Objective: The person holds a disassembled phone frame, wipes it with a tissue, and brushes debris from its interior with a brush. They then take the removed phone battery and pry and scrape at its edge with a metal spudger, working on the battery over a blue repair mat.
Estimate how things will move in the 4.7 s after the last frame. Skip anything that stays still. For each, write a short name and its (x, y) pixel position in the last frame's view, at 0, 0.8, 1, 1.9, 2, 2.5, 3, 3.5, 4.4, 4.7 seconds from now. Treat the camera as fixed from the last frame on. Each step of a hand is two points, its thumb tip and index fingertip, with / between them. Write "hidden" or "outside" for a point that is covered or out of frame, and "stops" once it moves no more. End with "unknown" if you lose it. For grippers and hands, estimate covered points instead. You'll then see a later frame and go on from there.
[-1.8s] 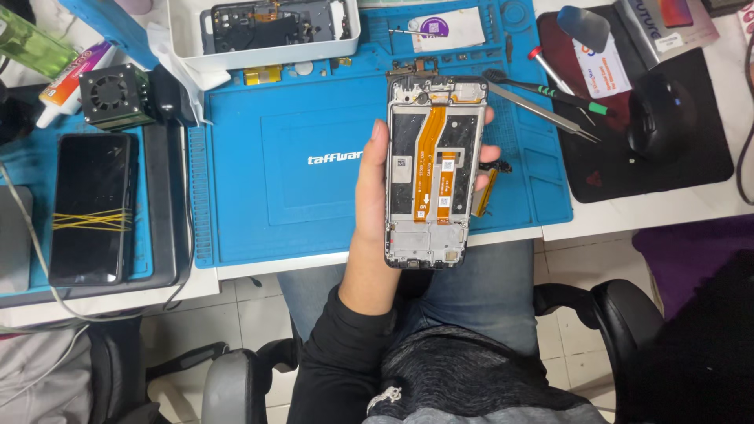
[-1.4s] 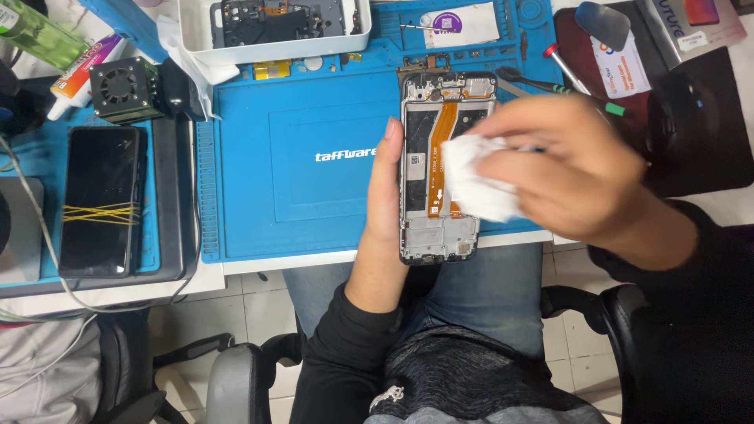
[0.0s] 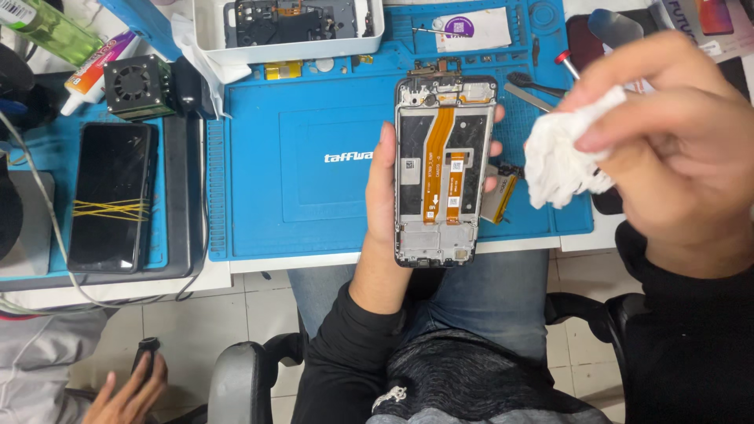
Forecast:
phone frame with orange flex cables: (443, 171) (424, 162) (425, 161) (428, 159) (427, 162) (435, 168) (408, 154) (450, 172) (447, 164) (453, 167)
crumpled white tissue: (568, 153) (491, 189) (461, 224) (512, 185) (491, 189) (531, 159) (558, 125) stops
left hand: (381, 121)/(465, 101) (358, 123)/(440, 90) (360, 125)/(439, 92) (365, 120)/(441, 89) (367, 122)/(435, 93) (376, 121)/(444, 102) (346, 119)/(388, 85) (392, 138)/(417, 92) (438, 217)/(416, 101) (447, 214)/(425, 105)
right hand: (579, 137)/(581, 134) (506, 184)/(490, 177) (477, 231)/(460, 228) (494, 215)/(482, 196) (457, 221)/(451, 201) (494, 172)/(496, 164) (513, 148)/(519, 114) (442, 221)/(452, 206) (483, 175)/(476, 168) (468, 208)/(465, 194)

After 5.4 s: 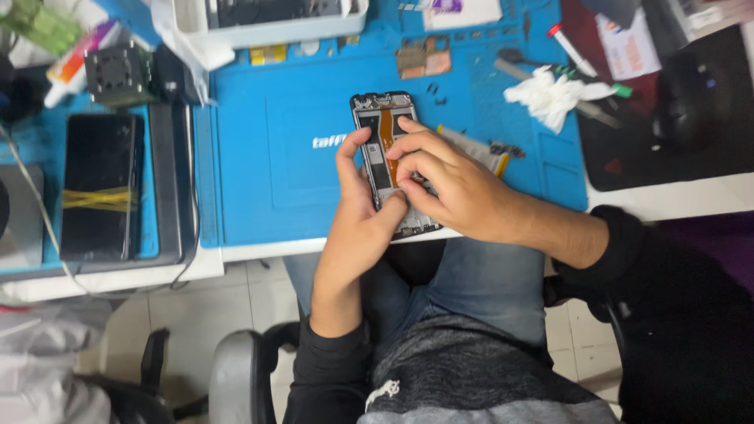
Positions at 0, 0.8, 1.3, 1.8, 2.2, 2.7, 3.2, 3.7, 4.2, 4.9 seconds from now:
phone frame with orange flex cables: (395, 163) (386, 159) (380, 154) (352, 141) (396, 29) (395, 56) (435, 66) (434, 80) (424, 78) (428, 79)
black and green toothbrush: (565, 73) (574, 35) (578, 20) hidden hidden hidden hidden (541, 79) (540, 71) (540, 68)
left hand: (403, 193)/(371, 126) (377, 193)/(379, 180) (370, 177)/(371, 169) (354, 170)/(341, 134) (391, 113)/(334, 17) (403, 118)/(362, 51) (435, 124)/(418, 83) (440, 137)/(437, 121) (438, 143)/(428, 130) (463, 162)/(435, 140)
right hand: (404, 187)/(409, 180) (510, 75)/(501, 63) (573, 35)/(574, 20) outside outside outside unknown

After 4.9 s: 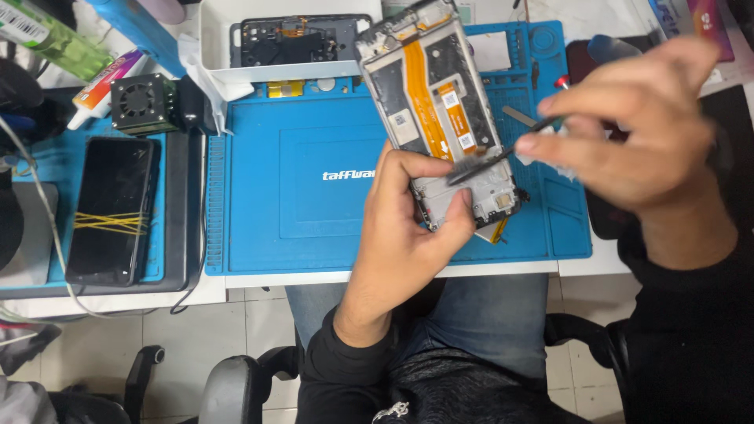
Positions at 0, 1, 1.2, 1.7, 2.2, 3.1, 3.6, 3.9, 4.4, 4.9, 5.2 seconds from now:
black and green toothbrush: (548, 122) (530, 130) (521, 131) (541, 117) (538, 119) (537, 120) (525, 134) (546, 114) (581, 116) (531, 142) (535, 137)
right hand: (538, 123)/(505, 147) (524, 123)/(492, 145) (526, 123)/(494, 144) (542, 125)/(514, 146) (526, 120)/(492, 141) (525, 127)/(494, 138) (545, 120)/(506, 146) (541, 124)/(510, 147) (579, 131)/(562, 136) (530, 155)/(511, 157) (516, 159)/(500, 153)

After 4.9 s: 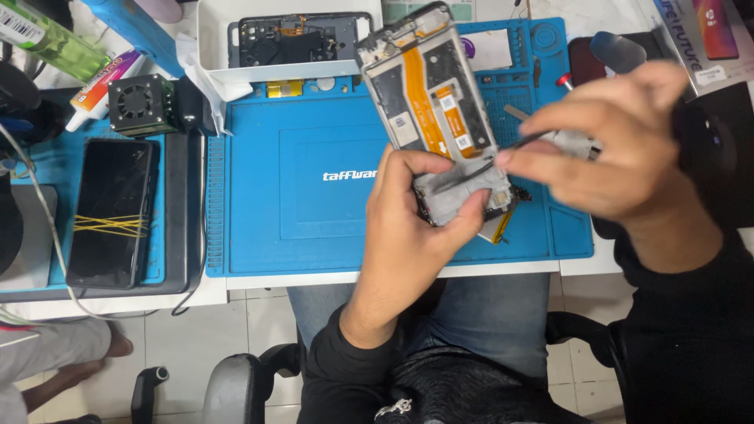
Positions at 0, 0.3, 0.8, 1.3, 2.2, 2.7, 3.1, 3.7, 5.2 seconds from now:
phone frame with orange flex cables: (435, 119) (436, 120) (436, 123) (439, 122) (438, 122) (455, 119) (449, 117) stops
black and green toothbrush: (533, 140) (536, 135) (549, 121) (541, 127) (534, 134) (540, 136) (543, 134) (584, 116) (565, 135)
left hand: (482, 197)/(441, 165) (482, 198)/(441, 169) (483, 200)/(444, 166) (486, 199)/(444, 165) (484, 200)/(443, 164) (495, 202)/(454, 164) (493, 202)/(451, 163) (492, 201)/(453, 161) (494, 207)/(450, 174)
right hand: (531, 153)/(512, 156) (517, 157)/(502, 151) (532, 145)/(513, 154) (517, 150)/(504, 146) (520, 146)/(504, 152) (530, 156)/(523, 148) (542, 151)/(526, 151) (559, 140)/(544, 139) (527, 165)/(514, 160)

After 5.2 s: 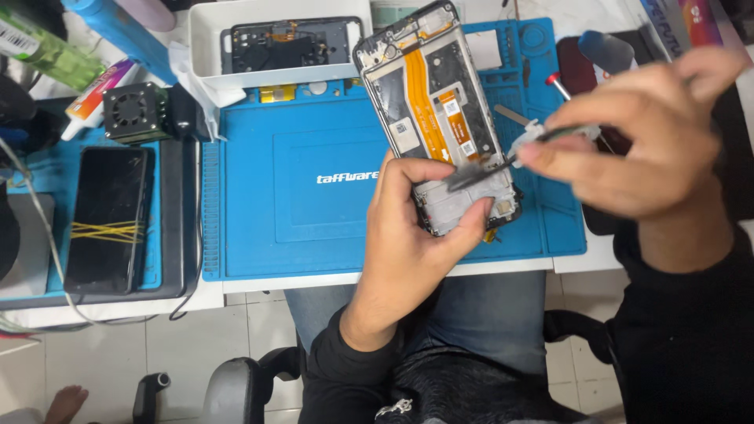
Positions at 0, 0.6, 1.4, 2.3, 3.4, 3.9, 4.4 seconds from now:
phone frame with orange flex cables: (436, 120) (435, 122) (441, 121) (463, 140) (444, 106) (405, 103) (399, 135)
black and green toothbrush: (556, 133) (546, 136) (530, 151) (671, 32) (575, 78) (532, 107) (515, 151)
left hand: (488, 206)/(444, 174) (484, 206)/(441, 174) (484, 203)/(441, 172) (481, 237)/(435, 153) (306, 139)/(244, 107) (455, 179)/(388, 114) (407, 205)/(355, 107)
right hand: (519, 163)/(506, 159) (527, 160)/(511, 162) (532, 166)/(517, 164) (661, 59)/(646, 39) (539, 83)/(538, 65) (505, 130)/(492, 111) (478, 184)/(459, 119)

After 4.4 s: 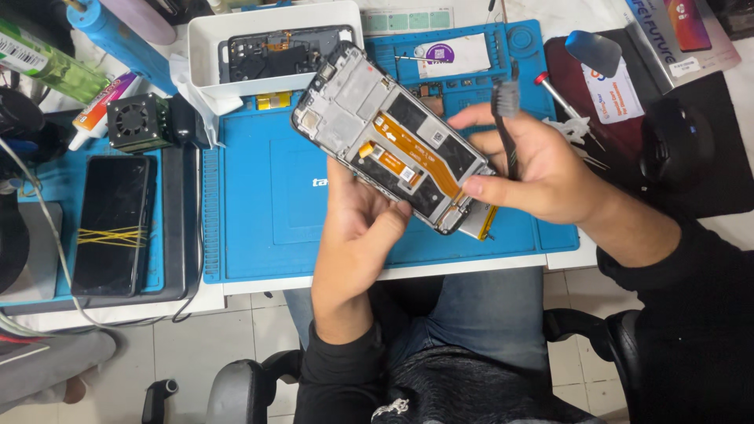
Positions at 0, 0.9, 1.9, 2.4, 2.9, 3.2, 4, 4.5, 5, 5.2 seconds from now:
phone frame with orange flex cables: (395, 138) (406, 121) (417, 130) (404, 127) (394, 122) (394, 118) (386, 118) (388, 120) (386, 119) (382, 118)
black and green toothbrush: (510, 151) (526, 159) (514, 163) (555, 117) (527, 128) (525, 127) (511, 147) (511, 144) (513, 139) (525, 127)
left hand: (404, 206)/(351, 112) (439, 193)/(396, 115) (445, 202)/(410, 120) (415, 187)/(397, 111) (409, 189)/(388, 108) (414, 185)/(385, 110) (421, 185)/(371, 110) (423, 183)/(374, 110) (423, 187)/(372, 111) (421, 189)/(369, 110)
right hand: (475, 184)/(454, 121) (486, 182)/(470, 130) (472, 183)/(476, 160) (531, 123)/(513, 130) (500, 149)/(480, 146) (496, 147)/(479, 148) (505, 153)/(484, 155) (501, 152)/(478, 150) (507, 143)/(482, 153) (502, 136)/(483, 147)

